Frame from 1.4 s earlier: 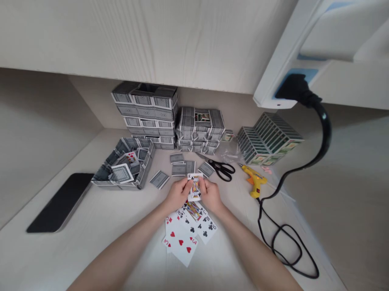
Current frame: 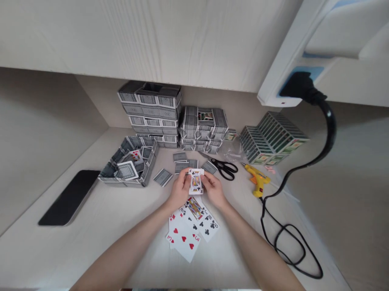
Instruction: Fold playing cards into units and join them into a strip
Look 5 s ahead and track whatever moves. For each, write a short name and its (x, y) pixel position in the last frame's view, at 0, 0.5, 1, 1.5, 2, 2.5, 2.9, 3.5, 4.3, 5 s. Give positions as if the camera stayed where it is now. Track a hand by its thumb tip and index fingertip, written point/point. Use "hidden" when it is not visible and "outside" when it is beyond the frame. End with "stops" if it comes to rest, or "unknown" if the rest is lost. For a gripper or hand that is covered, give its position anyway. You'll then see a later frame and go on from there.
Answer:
king playing cards folded into a unit: (196, 182) (196, 181) (196, 184) (195, 186) (194, 187) (193, 192) (191, 185) stops
left hand: (191, 177)/(192, 171) (191, 176)/(193, 169) (191, 176)/(192, 177) (190, 177)/(192, 178) (189, 179)/(194, 181) (189, 182)/(194, 186) (191, 176)/(193, 175) (192, 176)/(191, 182) stops
right hand: (202, 176)/(197, 173) (202, 177)/(197, 172) (202, 177)/(202, 176) (201, 179)/(202, 178) (202, 180)/(202, 179) (198, 183)/(199, 187) (199, 179)/(199, 182) (197, 183)/(196, 183) stops

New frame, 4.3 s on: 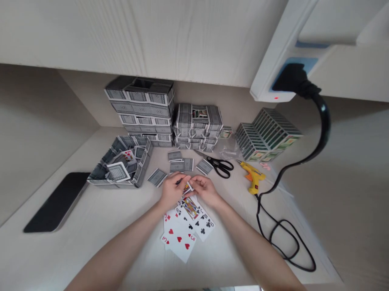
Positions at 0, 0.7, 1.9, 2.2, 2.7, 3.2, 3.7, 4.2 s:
king playing cards folded into a unit: (187, 188) (185, 187) (189, 170) (191, 177) (194, 179) (192, 181) (190, 183) (189, 185)
left hand: (189, 178)/(190, 182) (188, 176)/(188, 180) (186, 173)/(185, 177) (187, 176)/(186, 181) (190, 177)/(191, 178) (186, 176)/(189, 174) (184, 177)/(189, 177) (183, 178)/(188, 181)
right hand: (190, 182)/(190, 185) (189, 184)/(190, 184) (194, 177)/(194, 179) (191, 183)/(192, 181) (200, 173)/(196, 172) (197, 176)/(195, 173) (195, 178)/(196, 177) (196, 179)/(194, 177)

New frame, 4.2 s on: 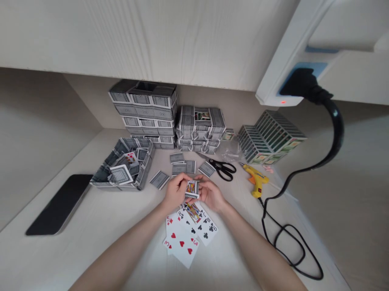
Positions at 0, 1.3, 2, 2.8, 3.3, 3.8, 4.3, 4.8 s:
king playing cards folded into a unit: (192, 188) (192, 186) (188, 187) (186, 188) (188, 185) (192, 179) (195, 179) (194, 182)
left hand: (186, 181)/(191, 184) (192, 179)/(192, 177) (194, 181)/(192, 182) (192, 180)/(190, 181) (186, 173)/(190, 176) (191, 178)/(190, 180) (193, 179)/(194, 179) (192, 177)/(193, 183)
right hand: (199, 182)/(196, 179) (197, 182)/(192, 184) (191, 187)/(189, 192) (192, 189)/(185, 191) (192, 184)/(190, 186) (190, 188)/(194, 182) (193, 186)/(198, 183) (199, 178)/(198, 185)

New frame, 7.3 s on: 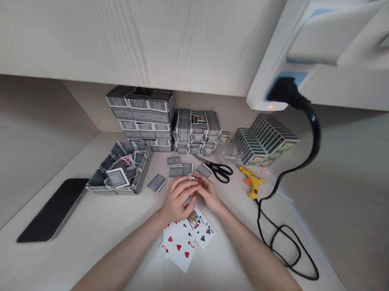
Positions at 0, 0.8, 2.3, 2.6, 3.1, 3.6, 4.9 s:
king playing cards folded into a unit: (192, 180) (195, 177) (193, 184) (191, 190) (195, 179) (197, 179) (191, 185)
left hand: (193, 198)/(201, 189) (197, 207)/(210, 199) (186, 184)/(192, 172) (186, 185)/(193, 179) (183, 180)/(182, 178) (193, 189)/(186, 187) (188, 197)/(186, 199)
right hand: (195, 186)/(192, 175) (198, 178)/(201, 170) (195, 183)/(192, 175) (192, 188)/(189, 178) (205, 175)/(200, 177) (205, 176)/(199, 174) (195, 184)/(195, 174)

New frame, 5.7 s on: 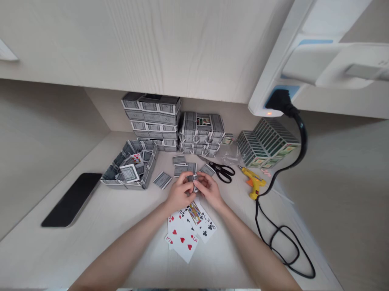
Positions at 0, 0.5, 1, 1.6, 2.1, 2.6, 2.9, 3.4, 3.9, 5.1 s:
king playing cards folded into a unit: (194, 183) (197, 184) (200, 182) (202, 182) (195, 179) (195, 180) (196, 181) (197, 181) (194, 179) (198, 187)
left hand: (191, 192)/(190, 196) (196, 192)/(193, 197) (197, 193)/(194, 201) (197, 187)/(193, 183) (193, 187)/(194, 171) (191, 186)/(195, 172) (190, 187)/(196, 174) (193, 189)/(197, 175) (193, 187)/(195, 173) (196, 185)/(194, 188)
right hand: (197, 184)/(198, 174) (198, 181)/(197, 177) (198, 184)/(198, 179) (196, 190)/(199, 174) (202, 178)/(200, 174) (201, 180)/(200, 178) (200, 182)/(203, 182) (200, 179)/(203, 183) (195, 185)/(199, 180) (201, 178)/(200, 185)

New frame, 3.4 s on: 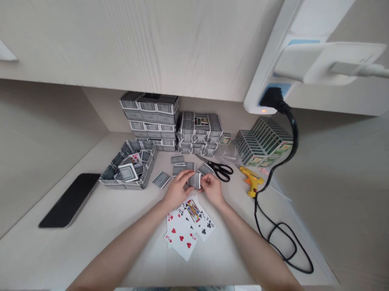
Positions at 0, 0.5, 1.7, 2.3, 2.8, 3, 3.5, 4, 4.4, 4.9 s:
jack playing card: (193, 210) (193, 210) (193, 210) (193, 210) (193, 210) (193, 210) (193, 210) (193, 210) (195, 210) (206, 180)
left hand: (192, 188)/(196, 174) (192, 186)/(193, 172) (194, 184)/(193, 187) (192, 183)/(192, 184) (189, 180)/(190, 180) (189, 178)/(190, 181) (186, 174)/(187, 179) (182, 173)/(182, 174) (182, 172)/(183, 175) (194, 196)/(195, 187)
right hand: (199, 178)/(202, 182) (194, 184)/(197, 179) (200, 177)/(198, 184) (196, 179)/(196, 184) (193, 184)/(194, 182) (194, 183)/(194, 182) (196, 181)/(194, 180) (194, 189)/(196, 185) (192, 213)/(191, 195) (209, 174)/(209, 179)

